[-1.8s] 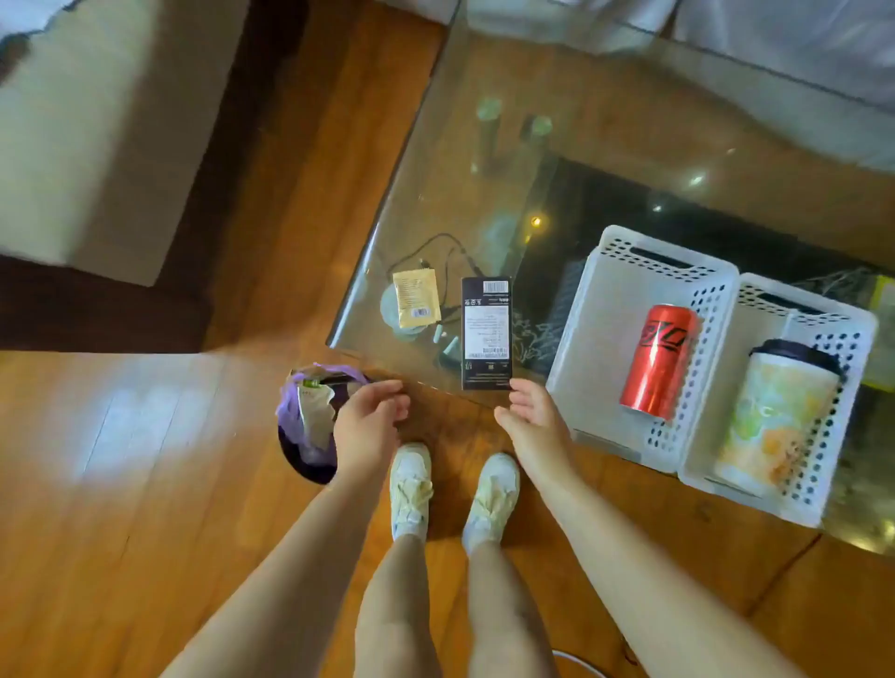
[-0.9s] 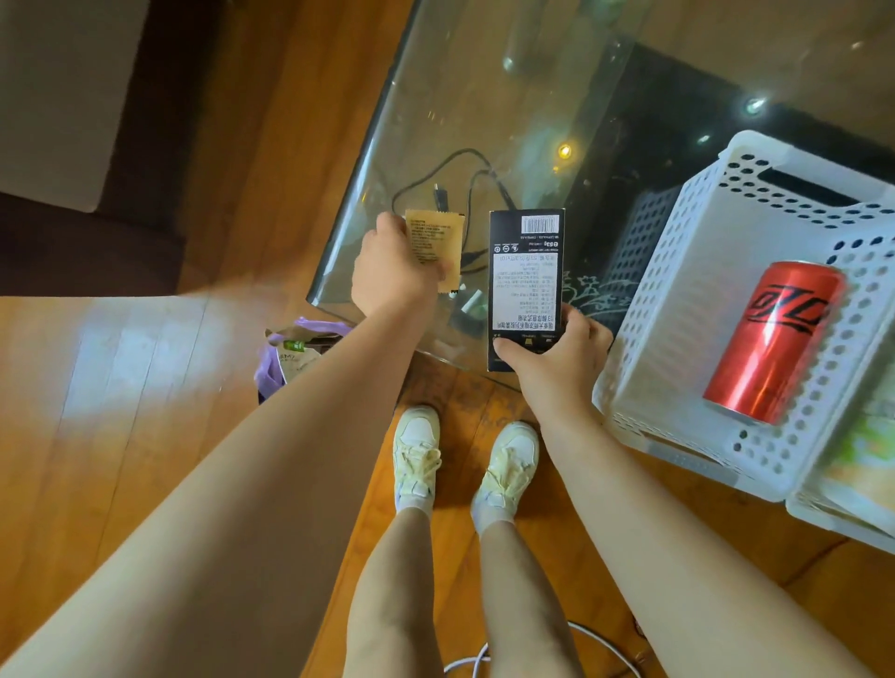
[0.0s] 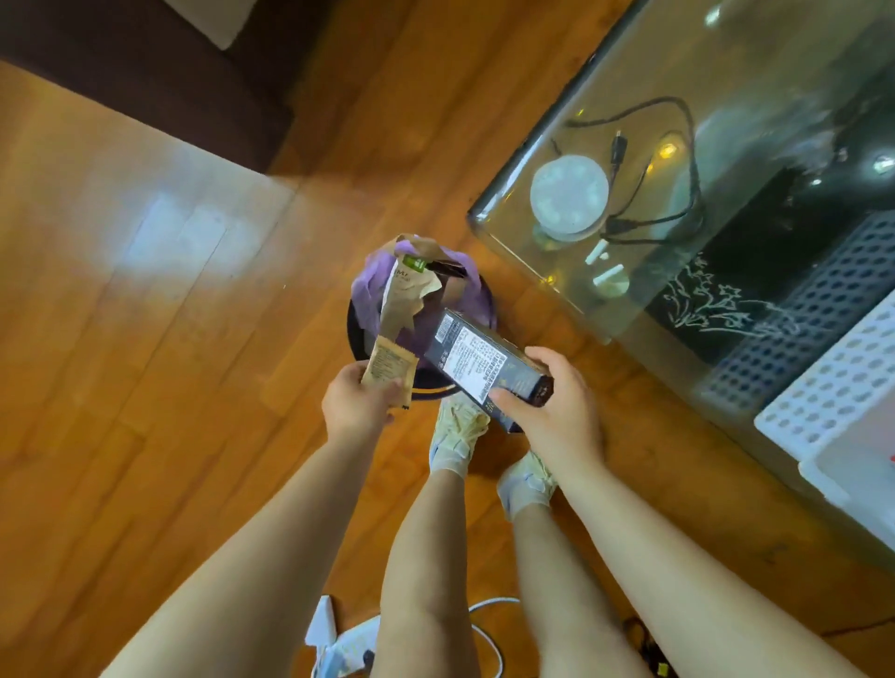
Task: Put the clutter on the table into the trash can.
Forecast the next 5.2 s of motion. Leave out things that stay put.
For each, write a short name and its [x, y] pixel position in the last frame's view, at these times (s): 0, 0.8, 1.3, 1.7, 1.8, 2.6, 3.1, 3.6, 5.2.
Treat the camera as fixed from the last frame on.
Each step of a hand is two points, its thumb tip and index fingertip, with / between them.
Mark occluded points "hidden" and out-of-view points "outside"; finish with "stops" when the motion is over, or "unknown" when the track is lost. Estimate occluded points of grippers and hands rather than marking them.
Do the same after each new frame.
black carton with white label: [487, 369] [420, 345] [420, 345] [420, 345] [420, 345] [420, 345] [420, 345] [420, 345] hidden
red soda can: outside outside outside outside outside outside [870, 541] [291, 476] [398, 393]
patterned paper cup with black lid: outside outside outside outside outside outside outside [542, 421] [438, 356]
left hand: [398, 376]/[381, 361] [432, 379]/[435, 360] [870, 401]/outside outside outside outside outside/[720, 405] [327, 500]/[253, 435] outside
right hand: [495, 386]/[526, 344] [536, 393]/[540, 360] outside outside outside outside outside [488, 474]/[629, 328] outside

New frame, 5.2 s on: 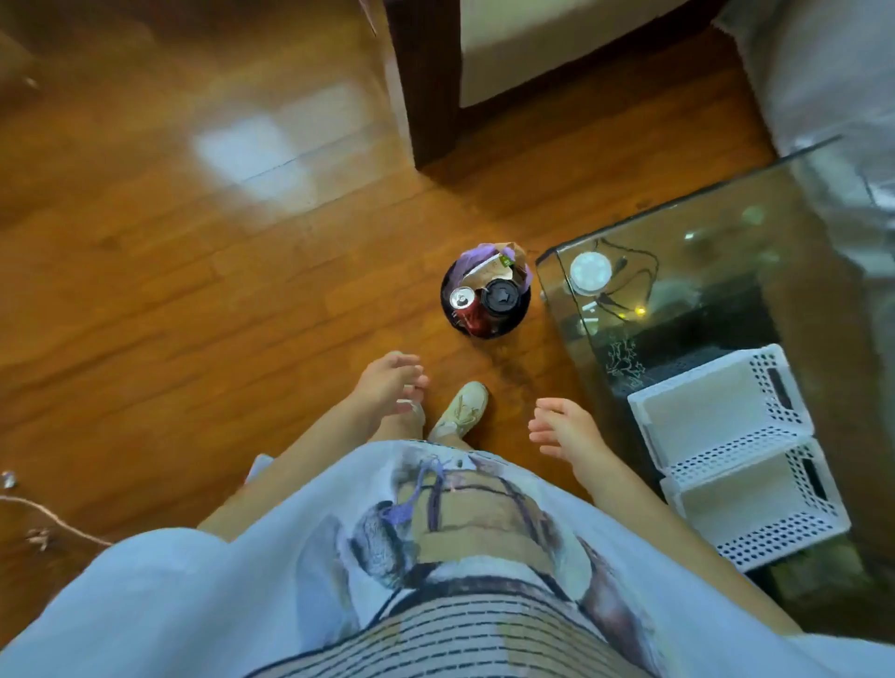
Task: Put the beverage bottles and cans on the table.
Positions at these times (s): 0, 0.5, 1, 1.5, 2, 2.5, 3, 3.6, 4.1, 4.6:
left hand: [418, 367]/[420, 360] [218, 520]/[229, 508] [43, 557]/[77, 546] outside outside outside outside outside outside outside
right hand: [537, 409]/[535, 402] [393, 385]/[388, 379] [187, 380]/[198, 376] [64, 279]/[95, 274] outside outside outside outside outside outside

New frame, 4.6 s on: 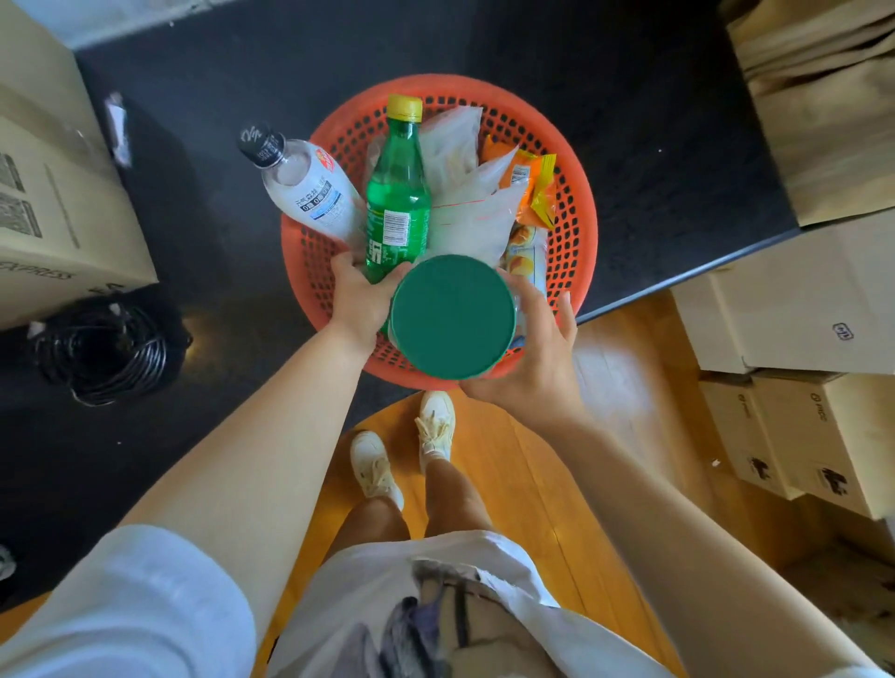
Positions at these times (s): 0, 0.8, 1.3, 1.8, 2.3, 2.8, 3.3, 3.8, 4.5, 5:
green soda bottle with yellow cap: [396, 207] [408, 553] outside outside outside outside outside outside outside outside
clear jar with green lid: [453, 317] outside outside outside outside outside outside outside outside outside
left hand: [402, 269]/[365, 259] [368, 617]/[419, 533] outside outside outside outside outside outside outside outside
right hand: [445, 370]/[495, 281] outside/[660, 672] outside outside outside outside outside outside outside outside

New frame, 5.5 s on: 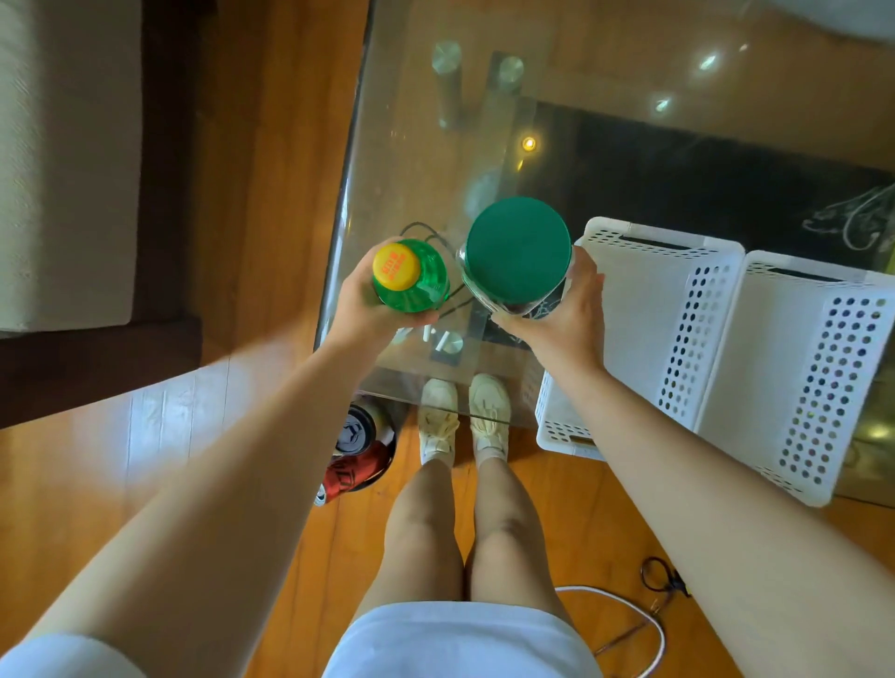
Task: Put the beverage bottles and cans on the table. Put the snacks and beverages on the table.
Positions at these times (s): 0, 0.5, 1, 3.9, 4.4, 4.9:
left hand: [436, 320]/[414, 254] [434, 328]/[382, 260] [372, 464]/[345, 425] outside outside outside
right hand: [494, 308]/[560, 244] [501, 326]/[567, 250] [561, 433]/[558, 402] unknown

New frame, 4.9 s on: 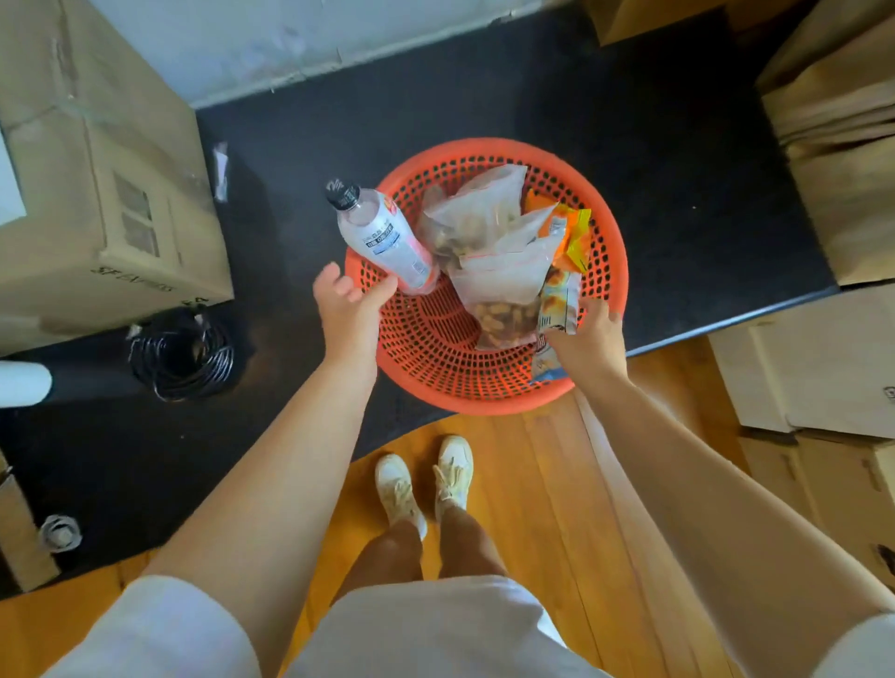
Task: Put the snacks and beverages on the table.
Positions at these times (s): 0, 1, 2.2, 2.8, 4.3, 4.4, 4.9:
clear pink-label bottle with black cap: [385, 239] [385, 252] outside outside hidden hidden outside
light blue snack bag: [557, 322] [556, 370] outside outside outside outside outside
left hand: [392, 281]/[340, 269] [418, 290]/[370, 226] outside unknown
right hand: [549, 328]/[580, 295] [535, 372]/[554, 356] outside outside outside outside outside

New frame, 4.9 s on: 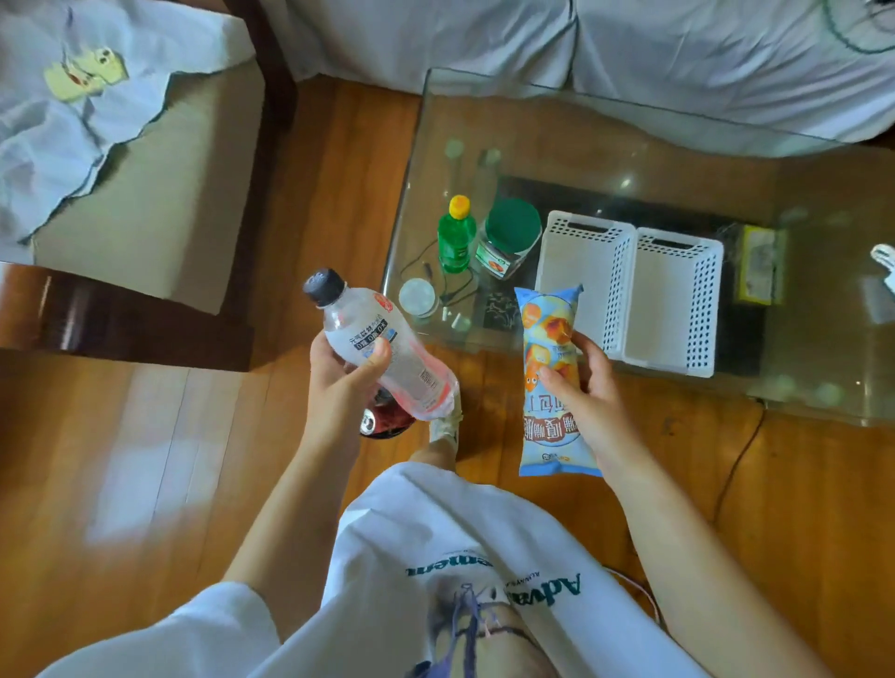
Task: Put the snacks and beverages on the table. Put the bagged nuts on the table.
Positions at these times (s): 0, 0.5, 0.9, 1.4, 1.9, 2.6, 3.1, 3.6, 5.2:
clear pink-label bottle with black cap: [383, 347] [425, 269] [426, 276] [424, 286] [431, 285] [431, 285] [431, 285] hidden hidden
light blue snack bag: [554, 382] [506, 327] [489, 321] [486, 309] [487, 307] [487, 307] [487, 307] hidden hidden
left hand: [391, 343]/[372, 322] [447, 280]/[410, 256] [447, 295]/[417, 264] [444, 305]/[413, 277] [434, 321]/[389, 306] [337, 639]/[340, 625] outside outside outside
right hand: [537, 366]/[557, 331] [489, 314]/[501, 305] [477, 313]/[485, 304] [483, 308]/[495, 294] [497, 316]/[505, 296] [427, 468]/[418, 459] [290, 660]/[293, 645] outside outside

